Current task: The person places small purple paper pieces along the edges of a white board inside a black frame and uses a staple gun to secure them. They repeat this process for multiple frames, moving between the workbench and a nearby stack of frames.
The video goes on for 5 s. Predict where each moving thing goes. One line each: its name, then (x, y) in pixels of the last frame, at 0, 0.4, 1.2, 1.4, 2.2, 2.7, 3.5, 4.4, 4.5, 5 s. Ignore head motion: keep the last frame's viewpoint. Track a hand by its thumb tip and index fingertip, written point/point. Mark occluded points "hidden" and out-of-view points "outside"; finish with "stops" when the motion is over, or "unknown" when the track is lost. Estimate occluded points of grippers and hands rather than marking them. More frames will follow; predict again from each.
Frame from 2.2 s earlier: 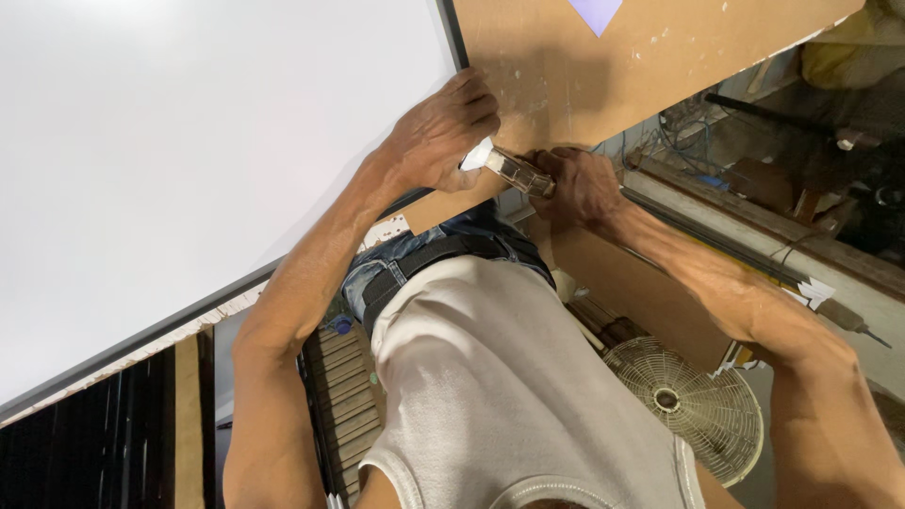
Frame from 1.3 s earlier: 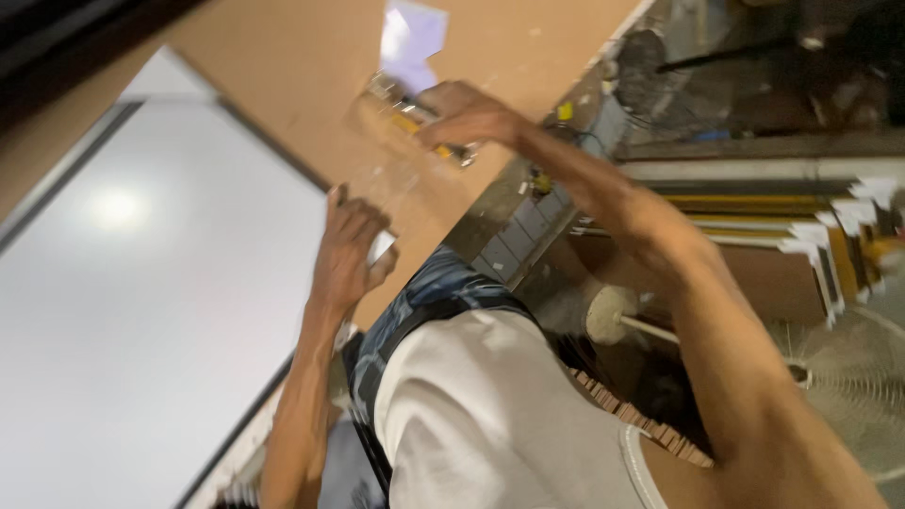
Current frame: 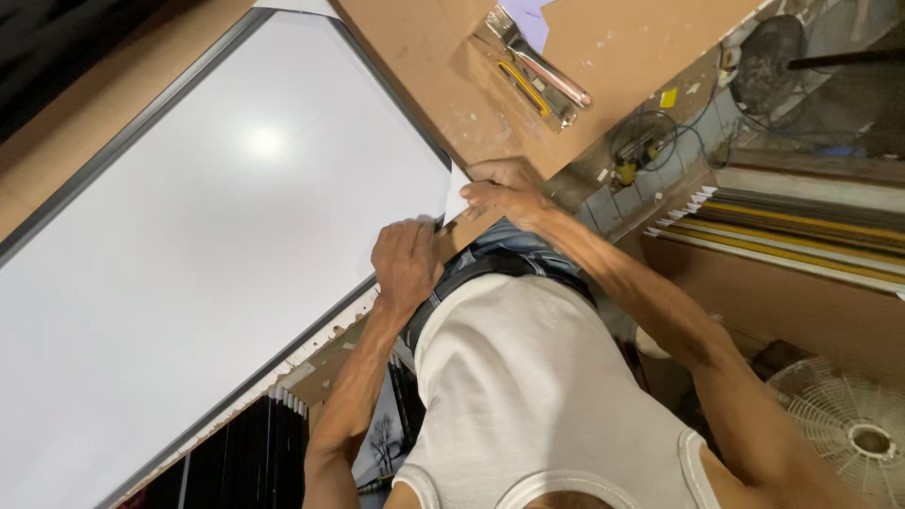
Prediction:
black-framed picture with white back: (219, 247) (227, 219) (234, 240) (344, 184) (284, 382) (314, 411) (368, 468) stops
left hand: (432, 242)/(429, 223) (437, 246)/(435, 233) (269, 411)/(257, 374) (336, 395)/(320, 356) (397, 438)/(401, 420) (439, 419)/(445, 407) (416, 455)/(419, 449) (463, 276)/(479, 272) (480, 282)/(496, 277) (473, 263)/(484, 261)
right hand: (467, 192)/(462, 195) (420, 169)/(419, 162) (522, 224)/(488, 168) (627, 74)/(622, 31) (280, 471)/(255, 475) outside outside (527, 246)/(526, 230) (542, 247)/(539, 241) (554, 285)/(548, 282)

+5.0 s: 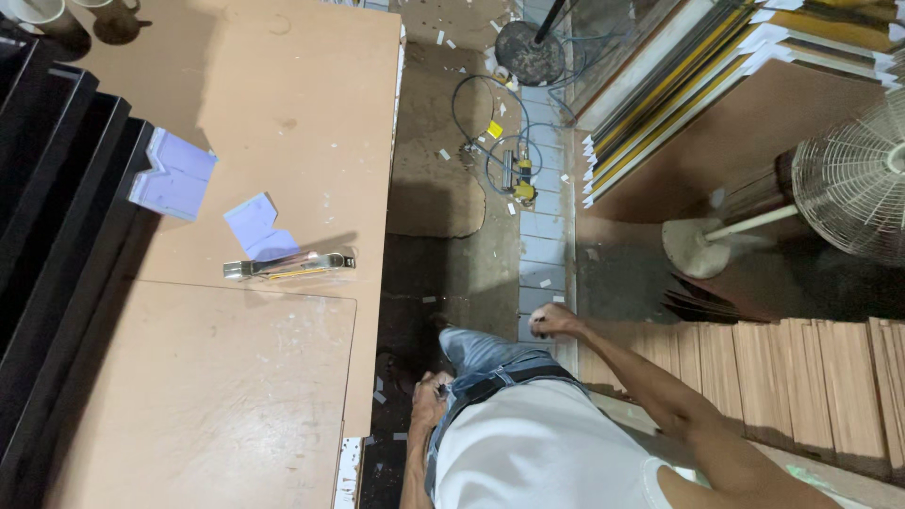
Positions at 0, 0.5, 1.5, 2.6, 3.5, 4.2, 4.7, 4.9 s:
left hand: (449, 379)/(455, 369) (437, 335)/(437, 328) (479, 77)/(480, 78) outside outside outside outside outside
right hand: (523, 329)/(520, 331) (528, 293)/(526, 299) (617, 4)/outside outside outside outside outside outside

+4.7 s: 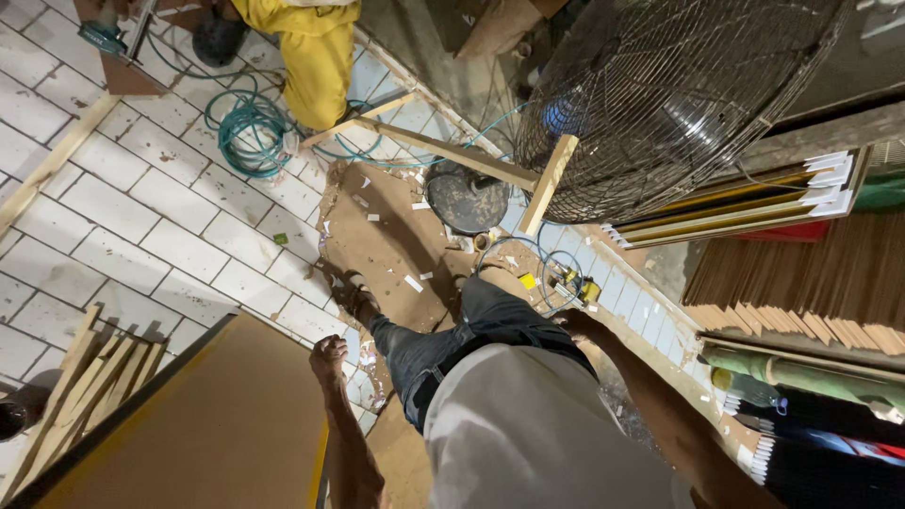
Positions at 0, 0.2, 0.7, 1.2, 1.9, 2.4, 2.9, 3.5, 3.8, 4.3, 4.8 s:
left hand: (339, 315)/(338, 313) (344, 318)/(342, 315) (340, 304)/(339, 301) (333, 304)/(331, 305) (340, 305)/(338, 301) (347, 303)/(345, 301) (348, 303)/(345, 299) (467, 310)/(462, 310) (571, 339)/(565, 335) (624, 366)/(617, 362) (782, 451)/(775, 448)
right hand: (547, 324)/(536, 319) (542, 325)/(531, 315) (535, 328)/(527, 320) (529, 335)/(517, 325) (538, 336)/(533, 329) (543, 336)/(533, 328) (553, 341)/(546, 332) (600, 423)/(591, 400) (601, 460)/(602, 444) (679, 482)/(678, 472) outside

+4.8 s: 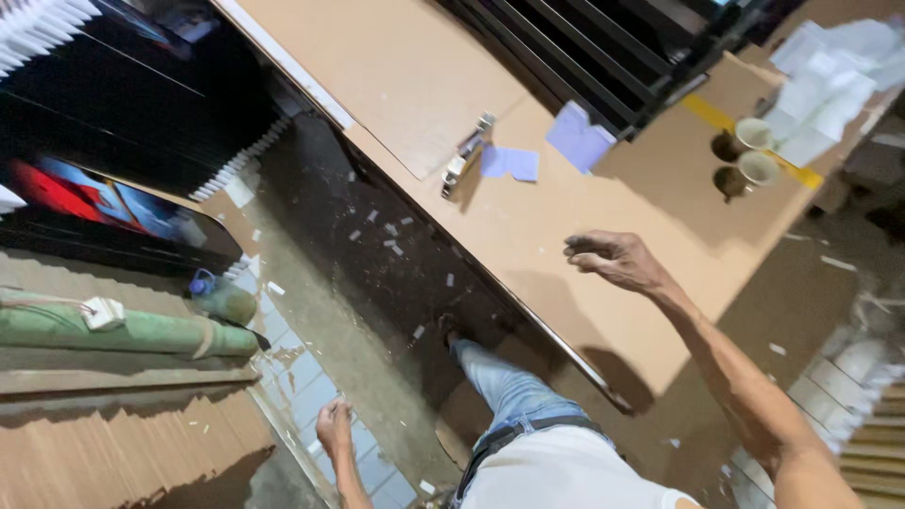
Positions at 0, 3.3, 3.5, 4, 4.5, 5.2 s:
black-framed picture with white back: hidden hidden (393, 123) (356, 83) (332, 73) (332, 73)
notched purple paper corner piece: (509, 164) (509, 164) (509, 164) (528, 190) (475, 108) (507, 126)
right hand: (579, 257)/(569, 241) (408, 201)/(443, 210) (415, 238)/(448, 251) (528, 223)/(567, 231) (502, 155)/(511, 150) (512, 157)/(522, 152)

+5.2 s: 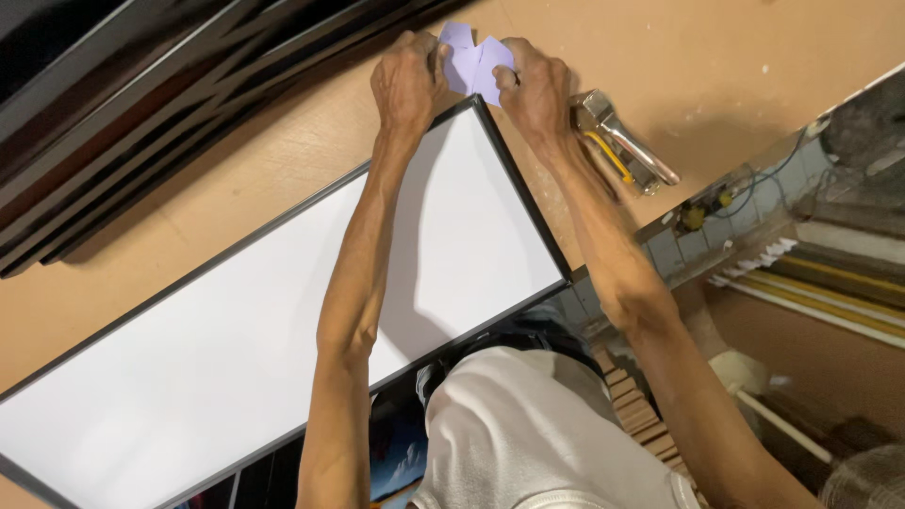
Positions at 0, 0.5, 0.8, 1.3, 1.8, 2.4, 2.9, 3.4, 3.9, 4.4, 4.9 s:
metal staple gun with yellow trim: (622, 143) (622, 143) (622, 143) (622, 143) (622, 143) (622, 143) (622, 143) (622, 143) (608, 137) (538, 78) (532, 75)
notched purple paper corner piece: (475, 64) (477, 97) (477, 98) (478, 99) (470, 106) (472, 121) (491, 128) (491, 120) (460, 118) (449, 118) (441, 120)
left hand: (441, 45)/(436, 50) (439, 108)/(439, 111) (439, 116)/(437, 118) (457, 132)/(453, 107) (462, 122)/(462, 98) (472, 154)/(473, 110) (494, 171)/(468, 112) (502, 143)/(462, 114) (487, 139)/(466, 118) (496, 135)/(476, 111) (495, 135)/(482, 111)
right hand: (502, 67)/(505, 46) (496, 124)/(495, 112) (499, 130)/(493, 116) (486, 139)/(483, 121) (486, 135)/(481, 108) (477, 140)/(482, 126) (469, 133)/(460, 93) (476, 138)/(460, 104) (620, 164)/(632, 152) (603, 72)/(579, 55) (585, 56)/(561, 47)

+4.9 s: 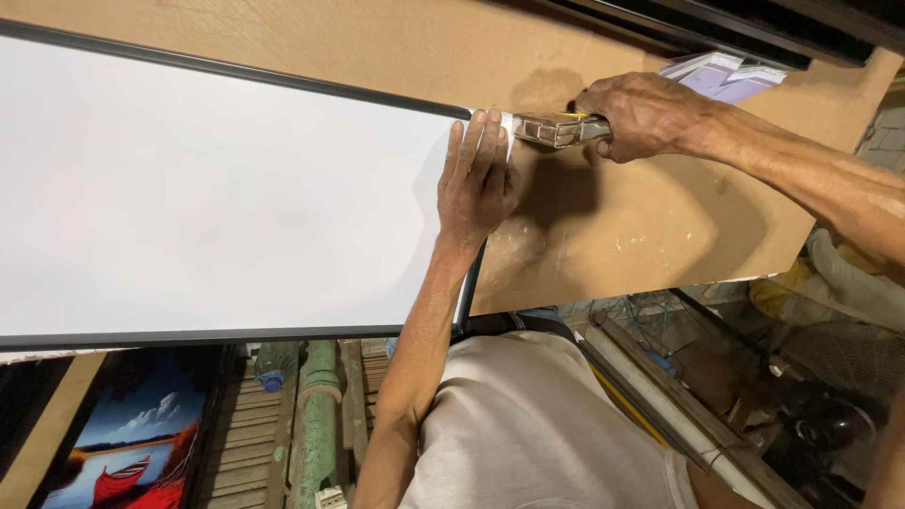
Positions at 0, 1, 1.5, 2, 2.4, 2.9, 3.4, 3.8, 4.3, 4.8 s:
black-framed picture with white back: (212, 201) (212, 201) (173, 162) (175, 164) (388, 266) stops
metal staple gun with yellow trim: (566, 131) (685, 181) (680, 173) stops
notched purple paper corner piece: (502, 126) (547, 126) (547, 126) (547, 126) hidden hidden hidden hidden hidden hidden
notched purple paper corner piece: hidden hidden hidden (669, 77) (582, 233) (493, 285) (439, 261) stops
left hand: (497, 156)/(505, 128) (457, 242)/(440, 212) (397, 285)/(396, 277) (412, 272)/(399, 267) (458, 294)/(434, 267) (484, 318)/(467, 306) (427, 300)/(426, 289) (413, 283)/(414, 275) stops
right hand: (606, 147)/(591, 122) (664, 174)/(684, 139) (659, 75)/(691, 74) (675, 60)/(717, 64) (620, 243)/(610, 197) (517, 260)/(510, 251) (468, 251)/(469, 242) (462, 243)/(464, 230) (463, 238)/(467, 226) (463, 236)/(466, 224)

